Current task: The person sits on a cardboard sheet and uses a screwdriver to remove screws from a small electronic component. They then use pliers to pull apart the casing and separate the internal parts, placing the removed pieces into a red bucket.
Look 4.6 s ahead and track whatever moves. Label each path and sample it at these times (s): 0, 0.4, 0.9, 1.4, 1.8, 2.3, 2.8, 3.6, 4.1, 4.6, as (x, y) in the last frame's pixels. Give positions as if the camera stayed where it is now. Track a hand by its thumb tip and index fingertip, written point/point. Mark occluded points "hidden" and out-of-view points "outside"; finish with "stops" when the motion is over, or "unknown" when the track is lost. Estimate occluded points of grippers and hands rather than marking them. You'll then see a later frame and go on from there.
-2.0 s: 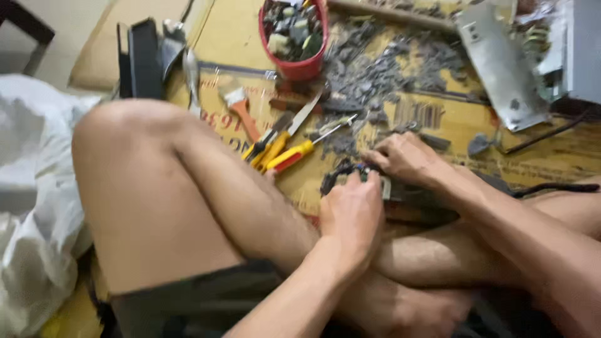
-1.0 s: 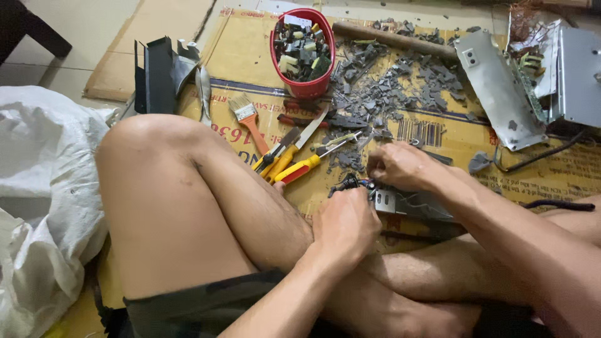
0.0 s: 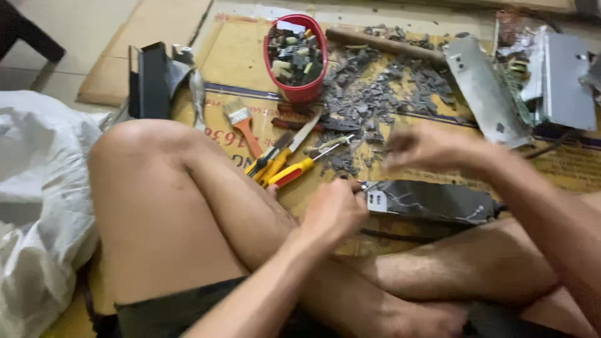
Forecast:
small amber-handled screwdriver: (357, 190) hidden hidden hidden hidden (381, 209) (382, 209) hidden hidden hidden
left hand: (362, 198)/(367, 200) (356, 196)/(354, 196) (390, 183)/(381, 196) (398, 169)/(384, 182) (405, 209)/(391, 213) (375, 227)/(383, 217) (376, 231)/(384, 222) (391, 181)/(386, 185) (387, 211)/(377, 211) (366, 210)/(369, 212)
right hand: (386, 171)/(388, 158) (383, 220)/(398, 182) (381, 222)/(394, 183) (378, 222)/(394, 181) (389, 211)/(396, 184) (389, 187)/(392, 183) (391, 169)/(406, 183) (391, 217)/(409, 188) (397, 217)/(405, 185) (390, 197)/(399, 183)

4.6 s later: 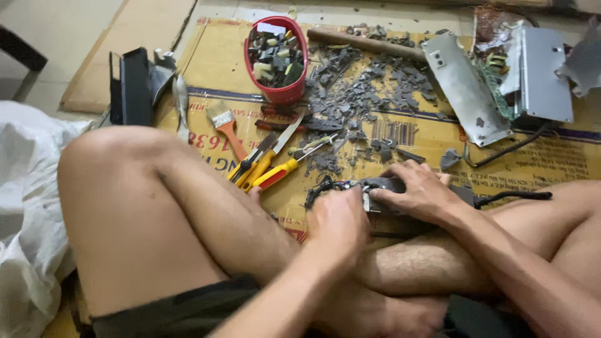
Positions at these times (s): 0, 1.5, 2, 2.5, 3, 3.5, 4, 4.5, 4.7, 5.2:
gray potted power supply with black cables: (407, 196) (405, 200) (405, 199) (402, 195) (393, 184) stops
small amber-handled screwdriver: hidden (331, 186) (328, 191) (332, 202) (337, 198) (342, 200) (348, 199) (354, 198) (350, 194) (347, 193)
small slotted silver metal plate: (368, 197) (360, 200) (360, 200) (359, 195) (351, 176) stops
left hand: (350, 206)/(353, 207) (336, 187)/(338, 187) (337, 195)/(338, 197) (347, 208)/(355, 206) (336, 203)/(344, 215) (335, 206)/(348, 206) (345, 210)/(347, 201) (359, 198)/(352, 210) (352, 195)/(347, 201) (350, 199)/(344, 204)
right hand: (373, 192)/(382, 178) (363, 190)/(379, 182) (364, 189)/(375, 187) (391, 216)/(397, 176) (374, 198)/(386, 163) (373, 199)/(387, 165) (372, 199)/(386, 166) (373, 197)/(388, 163) (375, 195)/(389, 162) (361, 184)/(367, 165)

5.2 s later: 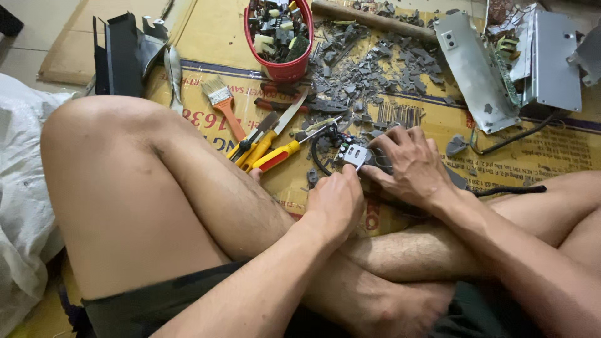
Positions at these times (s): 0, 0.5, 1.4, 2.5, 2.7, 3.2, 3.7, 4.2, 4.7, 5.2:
left hand: (353, 182)/(347, 187) (354, 178)/(346, 187) (358, 168)/(356, 178) (377, 164)/(369, 170) (380, 180)/(364, 186) (372, 174)/(360, 170) (369, 181)/(363, 187) (375, 184)/(370, 183) (371, 189)/(369, 171) (361, 167)/(352, 174)
right hand: (366, 166)/(373, 148) (369, 158)/(378, 149) (378, 180)/(398, 147) (383, 182)/(399, 146) (382, 182)/(400, 149) (383, 182)/(401, 151) (377, 179)/(400, 148) (376, 180)/(404, 152) (368, 185)/(405, 154) (368, 187)/(402, 152)

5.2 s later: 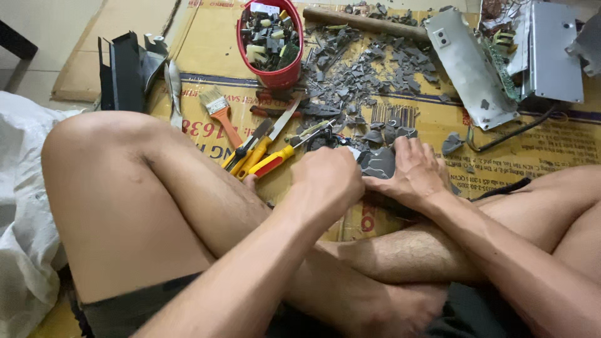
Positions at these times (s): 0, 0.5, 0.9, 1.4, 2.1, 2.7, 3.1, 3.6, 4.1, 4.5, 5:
gray potted power supply with black cables: (389, 170) (389, 168) (390, 168) (390, 168) (390, 167) (395, 170) (390, 169) (393, 168) (398, 164) (401, 158) (402, 156)
small slotted silver metal plate: (352, 153) (353, 155) (355, 154) (353, 154) (352, 155) (350, 155) (348, 156) (351, 154) (354, 163) (361, 163) (363, 163)
left hand: (349, 170)/(342, 177) (350, 175)/(336, 168) (347, 165)/(338, 168) (345, 166)/(331, 165) (349, 169)/(336, 167) (373, 158)/(360, 166) (348, 192)/(350, 177) (364, 173)/(369, 173) (320, 177)/(326, 170) (319, 171)/(325, 166) (319, 161)/(309, 170)
right hand: (363, 189)/(397, 153) (360, 185)/(398, 150) (365, 192)/(399, 148) (359, 186)/(398, 151) (360, 184)/(396, 150) (383, 177)/(394, 155) (364, 182)/(397, 151) (370, 182)/(399, 153) (375, 182)/(394, 143) (387, 184)/(391, 139) (388, 184)/(392, 139)

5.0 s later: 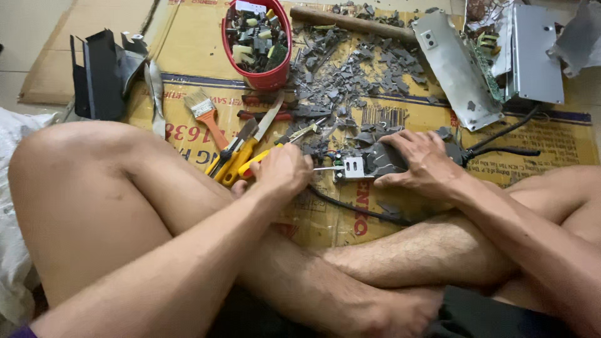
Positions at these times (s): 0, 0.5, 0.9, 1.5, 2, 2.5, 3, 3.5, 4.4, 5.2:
small amber-handled screwdriver: (310, 170) (314, 173) (317, 175) (324, 180) (310, 187) (294, 195) stops
small slotted silver metal plate: (354, 167) (354, 165) (361, 162) (376, 154) (353, 191) (376, 165) (395, 152) (387, 168) (378, 168) (360, 162)
yellow-handled knife: (254, 139) (254, 139) (254, 139) (254, 139) (254, 139) (267, 123) hidden hidden (329, 205) (323, 209)
left hand: (311, 167)/(300, 176) (335, 174)/(328, 176) (332, 164)/(317, 168) (338, 157)/(333, 164) (341, 178)/(339, 186) (265, 142)/(258, 135) (277, 124)/(281, 108) (369, 168)/(380, 161) (367, 157)/(371, 164) (366, 163)/(365, 163)
right hand: (379, 187)/(382, 142) (376, 187)/(380, 141) (357, 188)/(357, 139) (388, 143)/(361, 157) (357, 185)/(350, 180) (373, 178)/(365, 155) (387, 161)/(384, 152) (374, 176)/(372, 165) (371, 183)/(369, 177) (372, 167)/(366, 165)

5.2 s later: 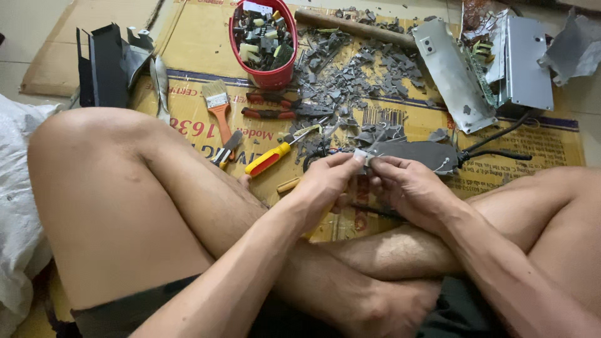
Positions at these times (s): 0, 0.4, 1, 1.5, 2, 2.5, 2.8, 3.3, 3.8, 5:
gray potted power supply with black cables: (399, 156) (399, 156) (399, 156) (399, 156) (399, 156) (399, 156) (399, 156) (391, 170) stops
small amber-handled screwdriver: (298, 183) (298, 183) (298, 183) (298, 183) (308, 179) (320, 167) (324, 165) hidden hidden hidden
small slotted silver metal plate: (362, 158) (363, 162) (361, 167) (286, 65) hidden hidden hidden hidden hidden hidden
yellow-handled knife: (325, 202) (325, 195) (326, 184) (269, 98) (242, 97) (255, 121) (264, 138) stops
left hand: (368, 157)/(366, 159) (355, 160)/(351, 161) (370, 164)/(352, 177) (285, 43)/(286, 60) (255, 116)/(250, 117) (281, 116)/(275, 110) (326, 175)/(317, 176) (329, 177)/(333, 182) (348, 167)/(341, 176) (340, 168)/(339, 172)
right hand: (373, 163)/(367, 161) (371, 163)/(367, 163) (368, 158)/(362, 164) (379, 151)/(374, 159) (356, 178)/(353, 169) (359, 164)/(360, 164) (369, 154)/(368, 152) (362, 184)/(380, 152) (367, 189)/(374, 156) (357, 181)/(371, 151)

